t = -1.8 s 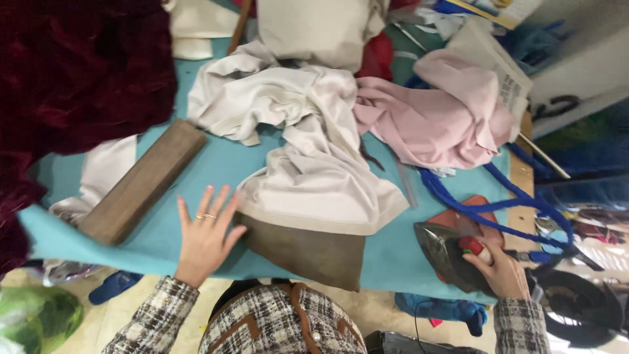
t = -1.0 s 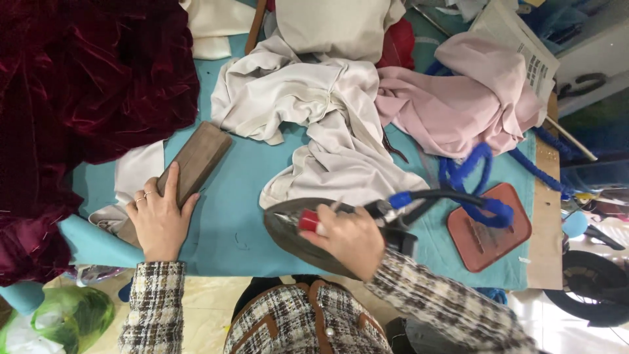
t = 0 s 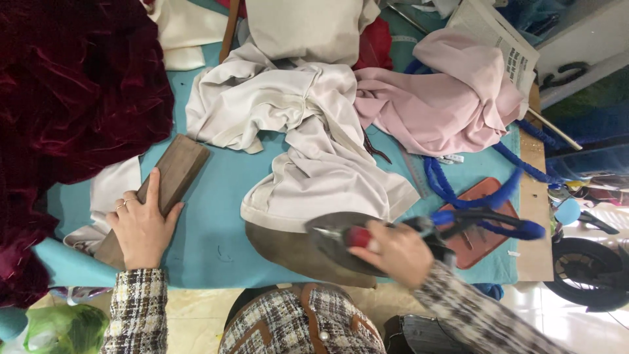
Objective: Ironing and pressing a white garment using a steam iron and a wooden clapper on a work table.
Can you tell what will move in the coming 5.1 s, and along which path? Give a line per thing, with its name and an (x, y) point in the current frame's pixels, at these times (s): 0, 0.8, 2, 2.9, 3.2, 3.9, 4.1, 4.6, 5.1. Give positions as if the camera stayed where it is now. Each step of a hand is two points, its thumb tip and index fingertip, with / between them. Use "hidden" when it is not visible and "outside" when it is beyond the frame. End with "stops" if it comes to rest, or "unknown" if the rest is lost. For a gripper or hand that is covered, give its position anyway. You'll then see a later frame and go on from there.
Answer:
steam iron with red handle: (375, 246) (413, 245) (492, 259) (411, 260) (456, 262) (348, 227) (350, 227) (351, 233) (432, 270)
wooden clapper block: (157, 200) (218, 210) (172, 199) (172, 199) (172, 199) (172, 199) (172, 199) (175, 196) (291, 232)
left hand: (182, 202)/(153, 168) (239, 227)/(224, 191) (279, 208)/(255, 193) (342, 267)/(342, 220) (385, 279)/(393, 235) (263, 234)/(251, 203) (212, 200)/(182, 173) (201, 200)/(162, 173) (309, 248)/(308, 206)
right hand: (351, 251)/(370, 233) (389, 246)/(404, 232) (492, 244)/(500, 241) (412, 249)/(428, 229) (461, 248)/(475, 236) (308, 230)/(335, 218) (310, 232)/(335, 219) (309, 243)/(337, 234) (421, 263)/(430, 240)

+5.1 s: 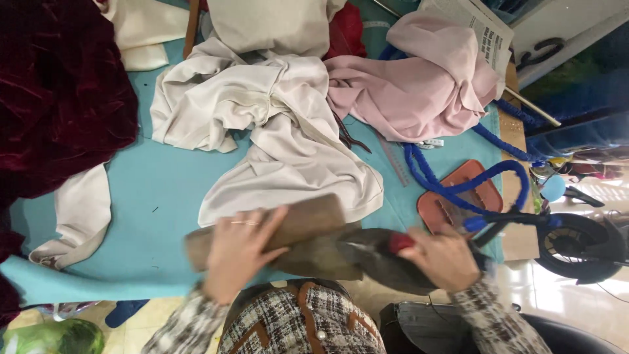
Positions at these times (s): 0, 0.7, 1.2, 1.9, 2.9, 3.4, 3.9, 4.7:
steam iron with red handle: (408, 259) (470, 231) (487, 241) (487, 241) (487, 241) (487, 241) (487, 241) (455, 235)
wooden clapper block: (265, 232) (140, 199) (122, 199) stops
white garment: (275, 133) (275, 133) (271, 143) (298, 127) (290, 117) (283, 116) (289, 142) (288, 145)
left hand: (286, 247)/(279, 204) (175, 200)/(128, 174) (210, 220)/(205, 205) (315, 172)/(318, 158) (231, 63)/(228, 63) (223, 178)/(225, 177) (222, 227)/(225, 231) (286, 240)/(277, 201)
right hand: (401, 253)/(409, 228) (457, 207)/(468, 197) (256, 246)/(253, 214) (463, 168)/(465, 147) (382, 93)/(380, 92) (374, 176)/(363, 163) (373, 213)/(364, 202) (449, 231)/(456, 203)

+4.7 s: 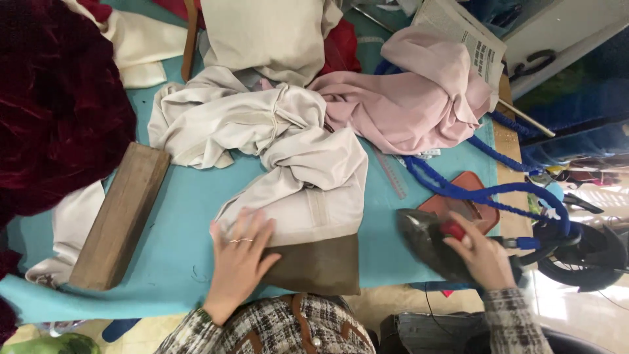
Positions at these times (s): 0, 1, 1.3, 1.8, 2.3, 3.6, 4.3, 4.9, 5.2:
steam iron with red handle: (452, 248) (335, 249) (277, 254) (326, 236) (342, 242) (466, 245) stops
wooden clapper block: (120, 216) (120, 216) (121, 208) (117, 215) (117, 221) (113, 227) outside stops
white garment: (285, 157) (278, 154) (278, 154) (278, 154) (278, 154) (278, 154) (262, 138) (268, 151) (258, 148)
left hand: (283, 253)/(275, 215) (154, 233)/(122, 213) (148, 214)/(96, 196) (146, 218)/(93, 202) (148, 219)/(98, 201) (162, 217)/(129, 181) (244, 191)/(243, 174) (235, 148)/(238, 140) (251, 195)/(256, 188)
right hand: (447, 242)/(453, 214) (323, 258)/(339, 239) (255, 255)/(281, 240) (320, 224)/(341, 206) (333, 221)/(348, 206) (360, 238)/(362, 212) (369, 149)/(363, 150) (359, 135)/(360, 121) (289, 170)/(278, 155)

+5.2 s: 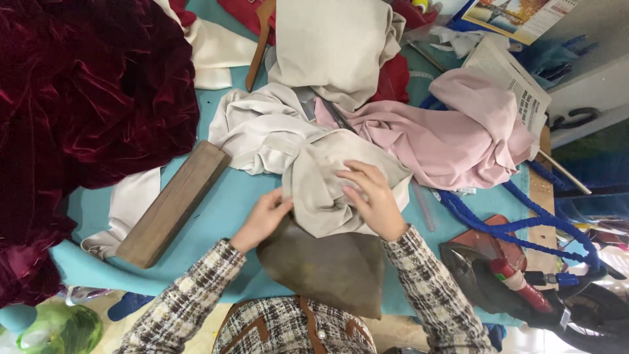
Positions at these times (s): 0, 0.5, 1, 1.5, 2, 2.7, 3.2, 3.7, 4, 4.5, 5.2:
white garment: (314, 162) (317, 168) (304, 160) (338, 104) (288, 151) (288, 151) (302, 34) (269, 138) (260, 149) (273, 151) (278, 172)
left hand: (298, 204)/(302, 199) (343, 254)/(344, 252) (295, 169)/(296, 152) (295, 116)/(293, 99) (232, 141)/(222, 123) (255, 140)/(254, 138) outside (274, 218)/(274, 198) (246, 179)/(231, 161) (243, 145)/(243, 132) (406, 192)/(406, 191)
right hand: (344, 188)/(338, 172) (387, 185)/(389, 182) (346, 176)/(352, 146) (421, 84)/(413, 78) (293, 249)/(304, 241) (299, 120)/(285, 112) (407, 58)/(398, 27) (321, 156)/(316, 128) (313, 114)/(329, 83) (327, 155)/(338, 140) (290, 309)/(275, 299)

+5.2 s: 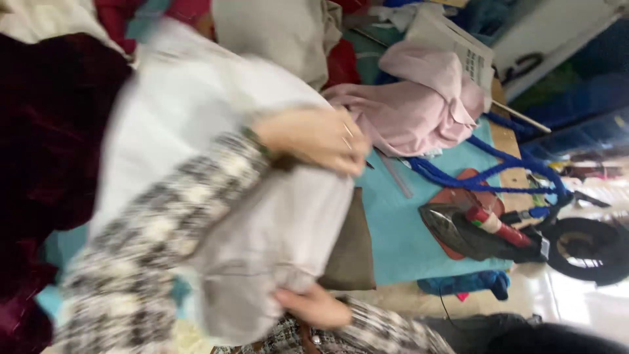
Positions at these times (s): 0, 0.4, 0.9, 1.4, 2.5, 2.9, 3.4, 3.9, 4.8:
steam iron with red handle: (480, 231) (480, 231) (480, 231) (480, 231) (480, 231) (480, 231) (478, 227) (415, 248) (381, 249)
white garment: (236, 167) (297, 209) (288, 204) (290, 193) (294, 208) (298, 204) (294, 208) (293, 206) (287, 203)
left hand: (354, 157)/(355, 157) (373, 208)/(383, 183) (280, 194)/(270, 195) (348, 270)/(345, 230) (369, 296)/(374, 251) (340, 298)/(341, 251) (368, 283)/(364, 241) (312, 265)/(306, 256) (300, 263)/(293, 266)
right hand: (278, 294)/(263, 289) (380, 290)/(374, 294) (367, 201)/(371, 198) (381, 194)/(384, 183) (373, 233)/(377, 235) (358, 267)/(347, 233) (466, 222)/(480, 201) (411, 252)/(418, 228) (370, 277)/(384, 245)

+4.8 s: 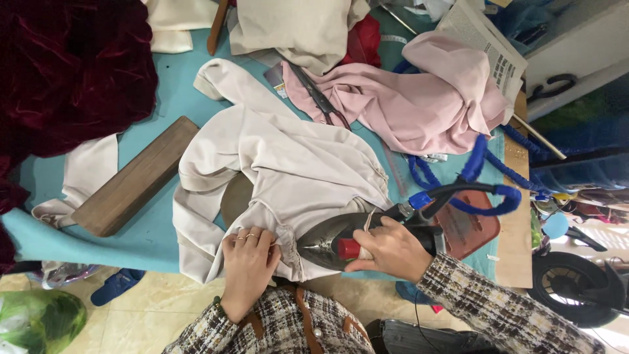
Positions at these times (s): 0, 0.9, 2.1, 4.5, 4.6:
steam iron with red handle: (362, 244) (377, 239) (483, 252) stops
white garment: (275, 177) (283, 179) (288, 174) (287, 263) (282, 263)
left hand: (277, 242)/(269, 243) (284, 245)/(274, 242) (285, 214)/(288, 206) (317, 152)/(308, 150) (337, 185)/(332, 179)
right hand: (345, 270)/(367, 241) (358, 247)/(377, 229) (353, 267)/(367, 244) unknown

